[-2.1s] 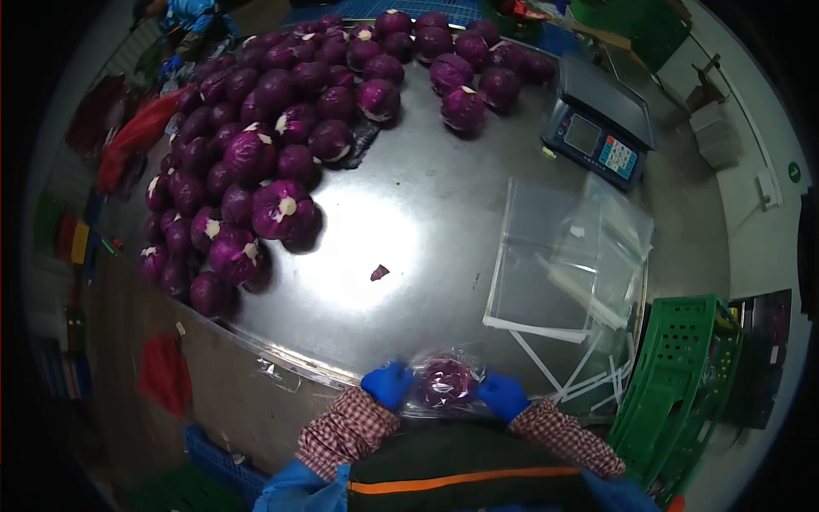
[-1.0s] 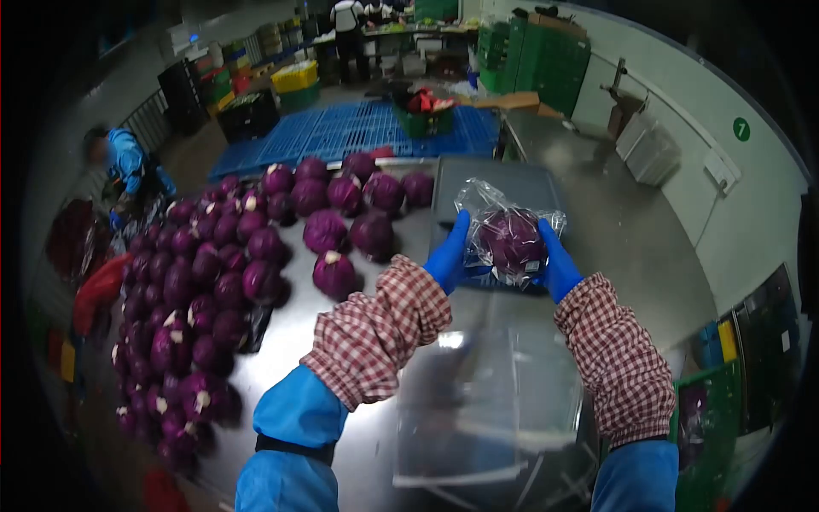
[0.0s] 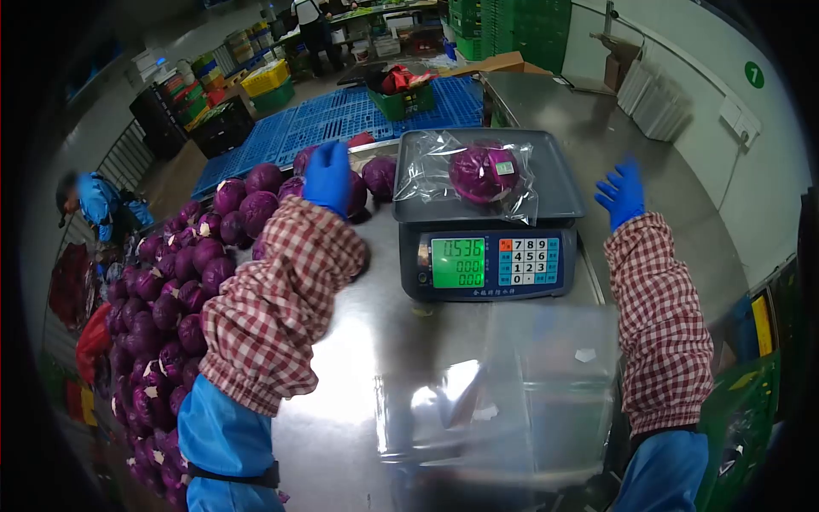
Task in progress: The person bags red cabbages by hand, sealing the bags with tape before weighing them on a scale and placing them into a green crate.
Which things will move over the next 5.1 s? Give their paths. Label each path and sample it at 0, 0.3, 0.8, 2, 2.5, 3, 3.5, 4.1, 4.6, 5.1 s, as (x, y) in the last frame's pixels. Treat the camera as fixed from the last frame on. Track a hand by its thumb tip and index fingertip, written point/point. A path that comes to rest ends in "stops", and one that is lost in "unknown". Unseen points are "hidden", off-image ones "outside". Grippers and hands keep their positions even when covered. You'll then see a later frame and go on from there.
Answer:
red cabbage: (191, 448) (191, 448) (191, 448) (191, 448) (225, 469) outside outside outside outside outside
clear plastic bag: hidden hidden hidden hidden hidden outside (436, 489) (436, 482) (433, 497) outside
left hand: (341, 142)/(334, 142) (478, 183)/(448, 156) unknown
right hand: (628, 156)/(615, 167) (511, 149)/(495, 157) unknown

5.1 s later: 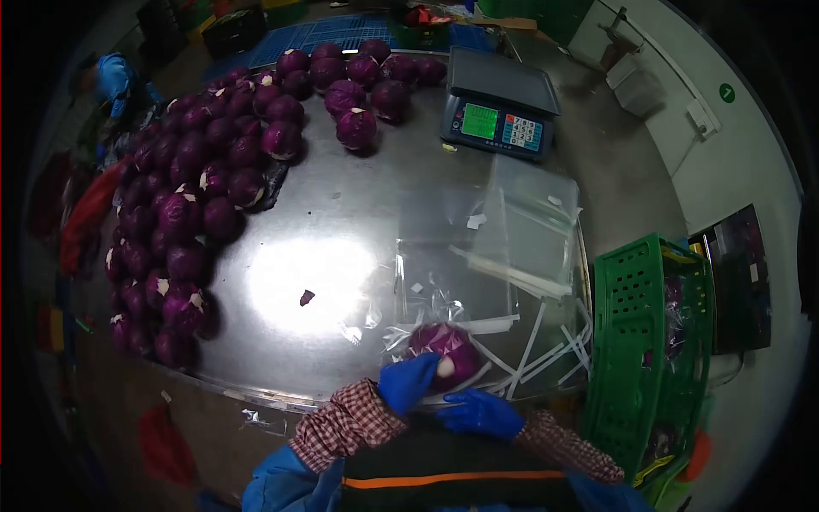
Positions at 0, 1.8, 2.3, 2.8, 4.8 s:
red cabbage: (443, 355) (323, 308) (323, 308) (323, 308) (411, 382)
clear plastic bag: (433, 343) (301, 334) (293, 326) (299, 321) (401, 375)
left hand: (433, 363)/(434, 355) (273, 368)/(288, 371) (261, 356)/(280, 365) (246, 353)/(243, 340) (379, 379)/(386, 365)
right hand: (472, 395)/(453, 394) (268, 400)/(270, 387) (268, 382)/(261, 369) (550, 346)/(555, 323) (422, 355)/(416, 350)

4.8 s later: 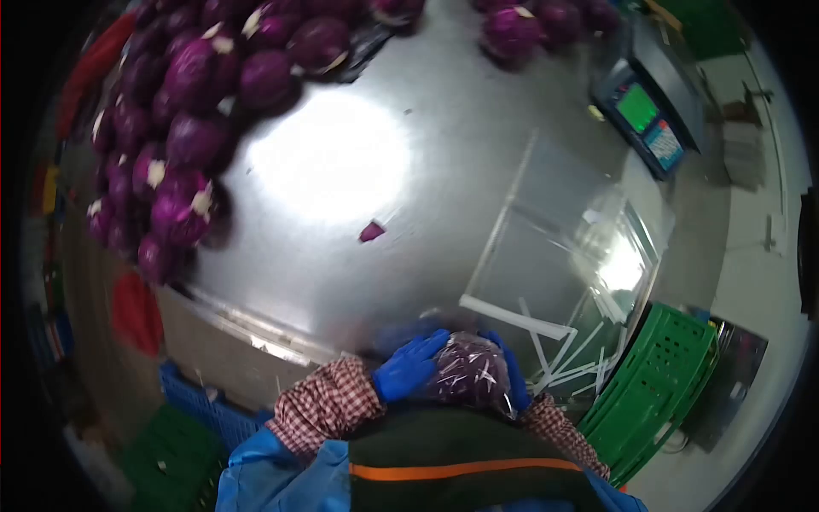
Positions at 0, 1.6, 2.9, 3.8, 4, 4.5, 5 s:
red cabbage: (184, 205) (184, 205) (587, 462) (562, 428) (551, 434) (539, 315) (545, 297)
clear plastic bag: hidden (545, 250) (562, 265) (568, 274) (569, 288) (548, 309) (547, 283)

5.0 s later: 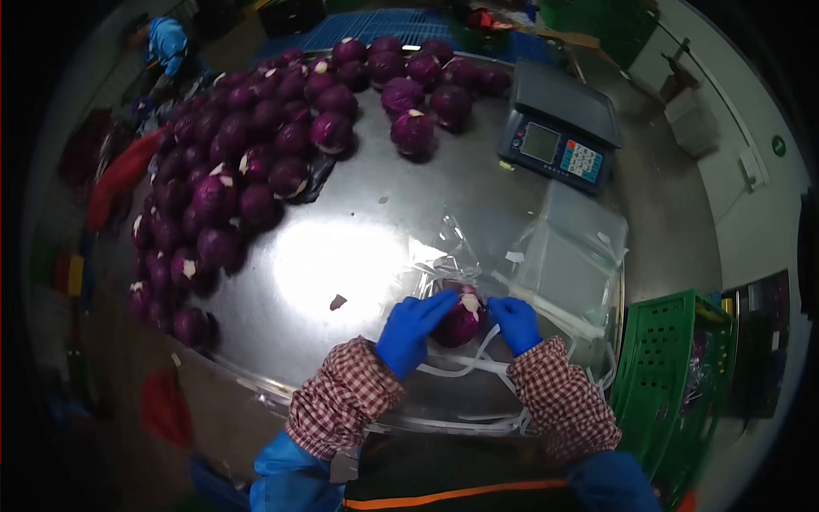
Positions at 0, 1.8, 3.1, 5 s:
red cabbage: (456, 314) (323, 397) (367, 362) (702, 441)
clear plastic bag: (450, 301) (318, 423) (366, 366) (706, 439)
left hand: (417, 328)/(456, 297) (295, 420)/(307, 429) (304, 366)/(319, 366) (489, 338)/(498, 325)
right hand: (488, 307)/(492, 308) (382, 482)/(376, 470) (455, 345)/(448, 345) (707, 440)/(706, 430)

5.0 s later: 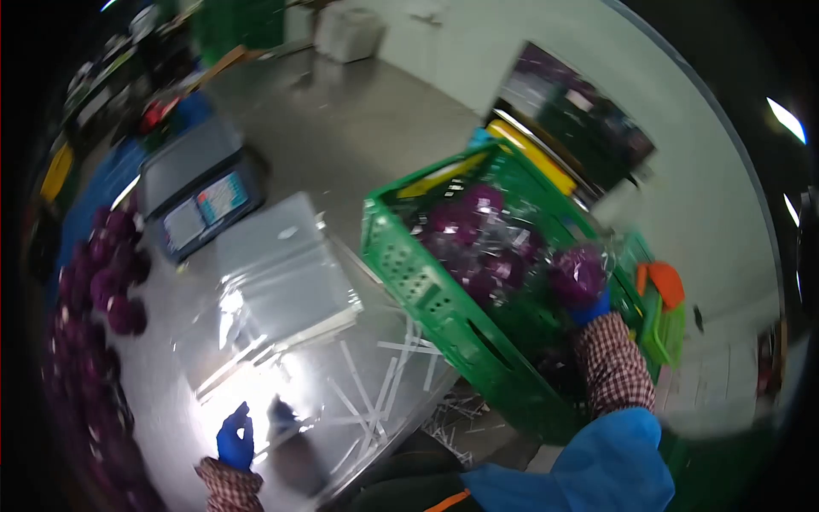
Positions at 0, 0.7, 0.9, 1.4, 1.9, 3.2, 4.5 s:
red cabbage: (139, 496) (139, 496) (137, 493) (192, 506) (341, 484) (193, 408) (188, 390)
clear plastic bag: hidden (233, 393) (233, 393) (243, 392) (253, 391) (200, 417) (203, 410)
bunch of white tape strips: (377, 397) (377, 397) (377, 397) (377, 397) (377, 397) (378, 412) (421, 440)
right hand: (585, 264)/(571, 259) (416, 253)/(409, 241) (228, 353)/(220, 346) (171, 476)/(178, 482) (317, 508)/(312, 491) (363, 426)/(361, 416) (435, 473)/(429, 454)

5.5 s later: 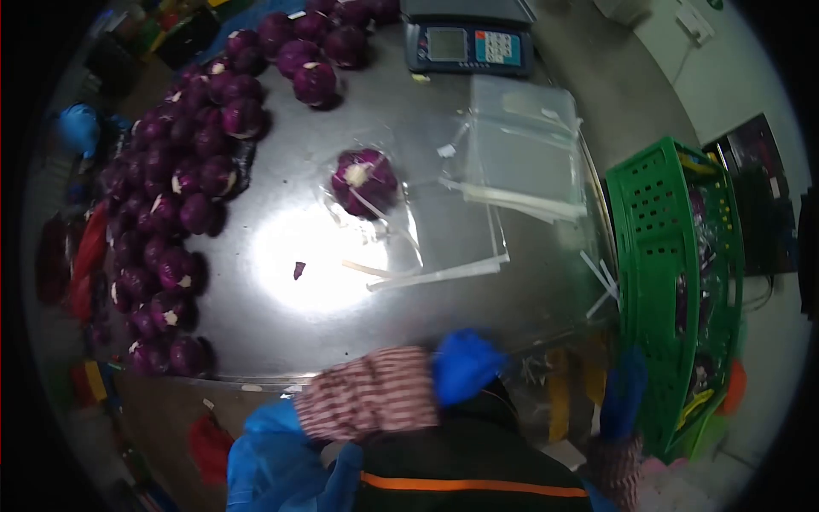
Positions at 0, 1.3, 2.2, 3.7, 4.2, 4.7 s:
red cabbage: (363, 182) (363, 182) (386, 329) (497, 310) (705, 303) hidden
clear plastic bag: (372, 209) (372, 209) (392, 323) (499, 298) (704, 301) hidden
left hand: (496, 373)/(496, 364) (292, 279)/(297, 279) (311, 314)/(322, 327) (487, 328)/(499, 314) (486, 290)/(489, 267) (170, 334)/(144, 357)
right hand: (610, 378)/(617, 363) (578, 283)/(570, 267) (441, 262)/(444, 280) (566, 303)/(547, 284) (705, 289)/(706, 278) (719, 211)/(708, 208)

